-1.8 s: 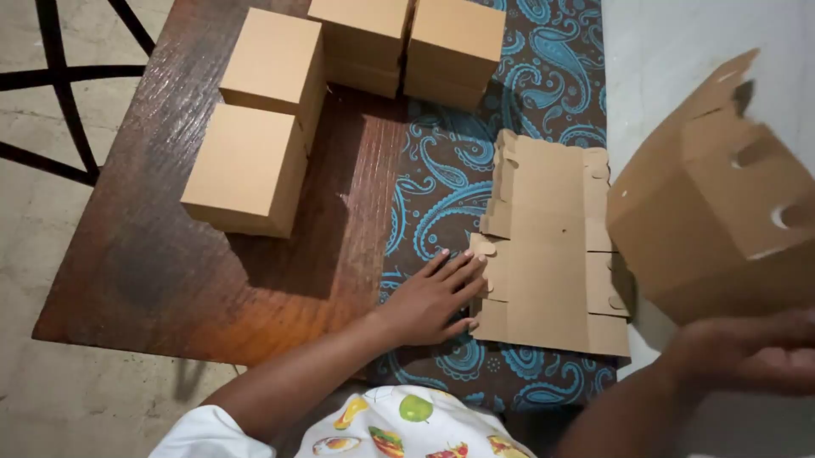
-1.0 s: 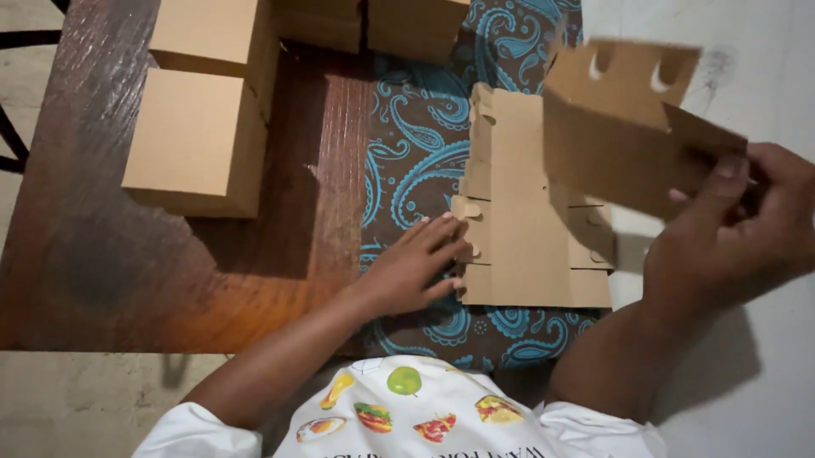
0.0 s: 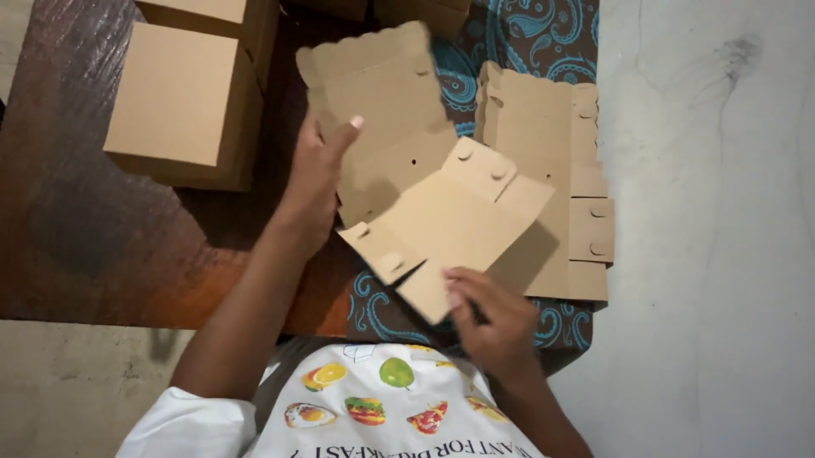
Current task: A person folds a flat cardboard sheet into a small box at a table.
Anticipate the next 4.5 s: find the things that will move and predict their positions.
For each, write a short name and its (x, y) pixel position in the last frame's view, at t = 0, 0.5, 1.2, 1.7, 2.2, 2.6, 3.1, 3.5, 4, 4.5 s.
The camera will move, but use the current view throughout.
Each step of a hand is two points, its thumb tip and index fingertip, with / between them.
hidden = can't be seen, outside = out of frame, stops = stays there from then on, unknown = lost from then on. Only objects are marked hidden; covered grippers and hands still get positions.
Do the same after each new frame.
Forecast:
flat die-cut cardboard box sheet: (420, 184) (407, 169) (389, 177) (396, 177) (394, 179) (394, 187) (395, 195) (397, 192) (392, 199) (398, 196)
left hand: (361, 116)/(351, 101) (354, 95)/(360, 83) (360, 72)/(355, 53) (353, 82)/(351, 42) (350, 84)/(353, 51) (347, 89)/(361, 77) (350, 95)/(355, 94) (383, 115)/(378, 83) (396, 145)/(389, 110) (399, 149)/(403, 97)
right hand: (448, 292)/(447, 289) (573, 124)/(574, 112) (454, 86)/(475, 71) (464, 86)/(475, 63) (466, 90)/(467, 67) (465, 95)/(449, 85) (453, 106)/(441, 100) (455, 94)/(445, 89) (430, 129)/(430, 118) (412, 130)/(407, 108)

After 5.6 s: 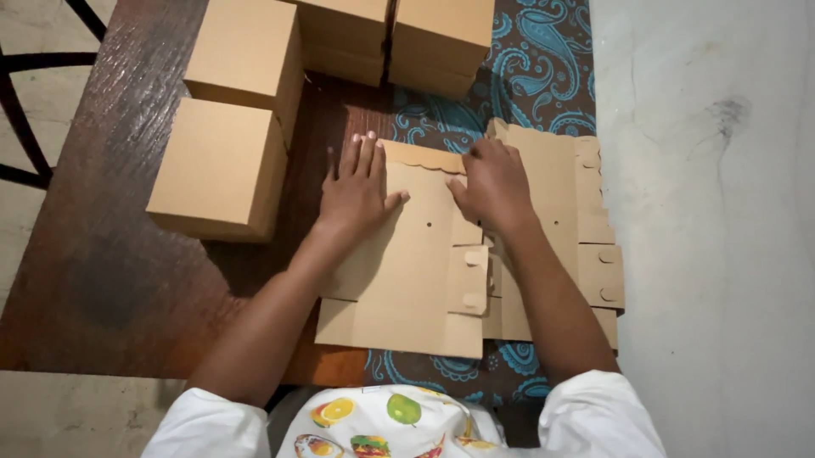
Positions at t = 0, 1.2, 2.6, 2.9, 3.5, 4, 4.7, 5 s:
flat die-cut cardboard box sheet: (407, 242) (387, 220) (393, 193) (394, 192) (386, 220) stops
left hand: (407, 191)/(379, 146) (434, 251)/(416, 208) (437, 260)/(425, 193) (436, 260)/(424, 194) (436, 259)/(412, 225) (416, 261)/(399, 266) (400, 214)/(397, 172) (406, 213)/(375, 159)
right hand: (449, 182)/(467, 172) (457, 131)/(432, 121) (448, 134)/(429, 112) (415, 123)/(417, 86) (422, 202)/(420, 192) (415, 227)/(386, 200) (408, 200)/(399, 168) (404, 259)/(408, 177)

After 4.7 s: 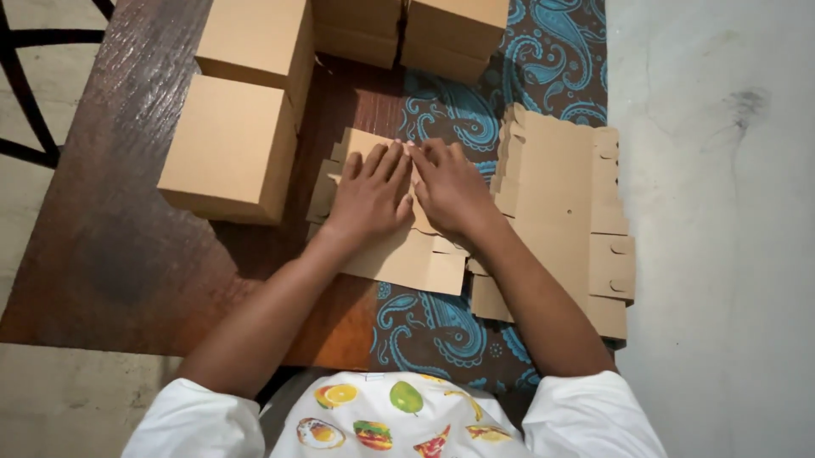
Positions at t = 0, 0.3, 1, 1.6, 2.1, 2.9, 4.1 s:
flat die-cut cardboard box sheet: (395, 206) (399, 206) (408, 184) (413, 184) (408, 148) (410, 181) (407, 179)
left hand: (409, 199)/(407, 157) (415, 199)/(385, 144) (405, 223)/(415, 182) (390, 183)/(397, 172) (301, 95)/(363, 126) (400, 256)/(408, 245) (369, 247)/(372, 240)
right hand: (417, 185)/(409, 153) (413, 244)/(418, 162) (467, 117)/(492, 60) (423, 289)/(413, 264) (465, 155)/(458, 147) (430, 258)/(419, 242) (433, 263)/(446, 244)

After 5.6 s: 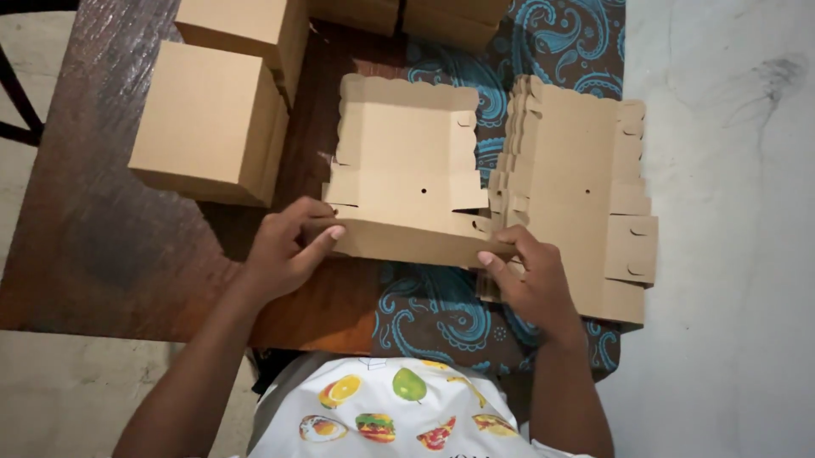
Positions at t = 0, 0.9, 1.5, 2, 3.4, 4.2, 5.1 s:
flat die-cut cardboard box sheet: (407, 184) (411, 173) stops
left hand: (339, 229)/(339, 218) (372, 166)/(354, 134) (395, 219)/(402, 179) (391, 228)/(401, 182) (378, 230)/(385, 167) (379, 224)/(384, 167) (358, 212)/(349, 131)
right hand: (484, 256)/(494, 248) (470, 153)/(479, 134) (405, 241)/(399, 193) (410, 237)/(401, 197) (438, 240)/(432, 191) (461, 222)/(488, 139) (468, 238)/(454, 200)

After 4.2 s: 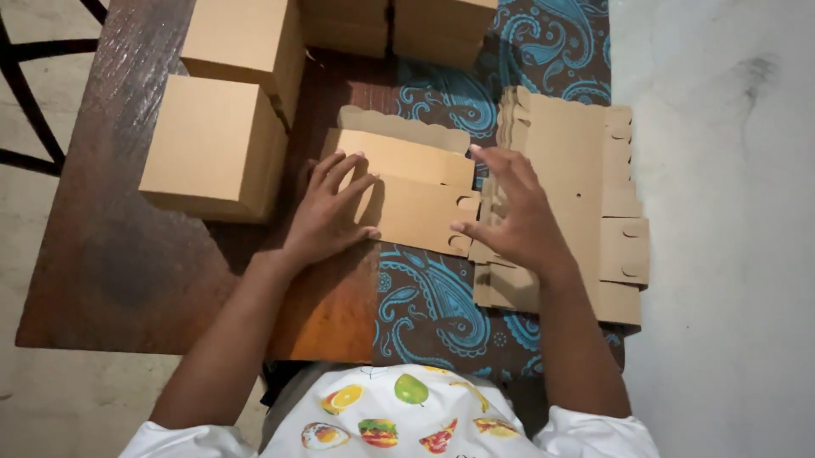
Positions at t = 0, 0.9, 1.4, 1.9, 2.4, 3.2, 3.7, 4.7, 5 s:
flat die-cut cardboard box sheet: (402, 183) (398, 181) (394, 220) (393, 232) (394, 233) (394, 232) stops
left hand: (376, 235)/(377, 180) (353, 223)/(339, 146) (335, 305)/(337, 289) (332, 370)/(352, 327) (425, 243)/(445, 194) (442, 213)/(440, 165) (446, 216)/(438, 155) (443, 211)/(430, 136) (442, 213)/(431, 138)
right hand: (450, 228)/(471, 147) (461, 244)/(442, 207) (446, 327)/(443, 281) (442, 377)/(442, 346) (474, 178)/(473, 146) (445, 149)/(438, 135) (452, 142)/(463, 105) (435, 179)/(431, 142) (436, 187)/(430, 148)

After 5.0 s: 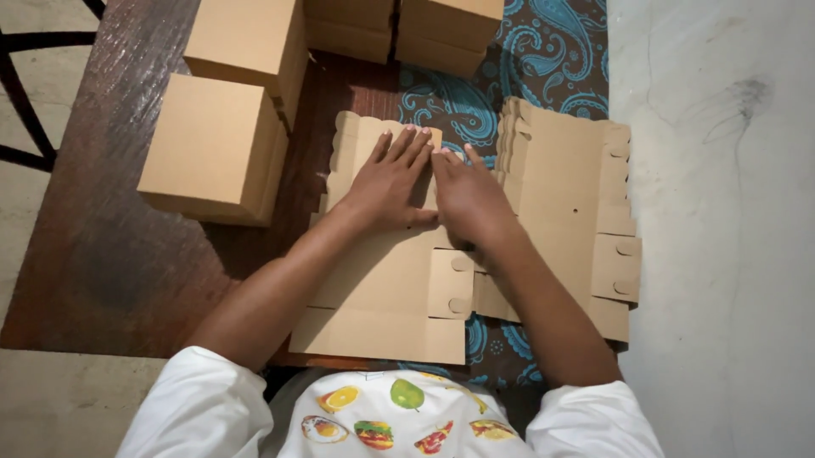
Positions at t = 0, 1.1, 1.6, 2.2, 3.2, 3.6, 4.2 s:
flat die-cut cardboard box sheet: (387, 237) (388, 236) (390, 236) (390, 222) (390, 204) stops
left hand: (441, 222)/(431, 147) (428, 192)/(436, 153) (426, 192)/(435, 156) (440, 218)/(441, 159) (422, 208)/(433, 178) (426, 201)/(436, 170) (430, 208)/(438, 174)
right hand: (436, 195)/(430, 157) (437, 194)/(432, 161) (436, 230)/(431, 200) (443, 251)/(456, 212) (440, 217)/(430, 182) (445, 210)/(432, 188) (433, 250)/(431, 228)

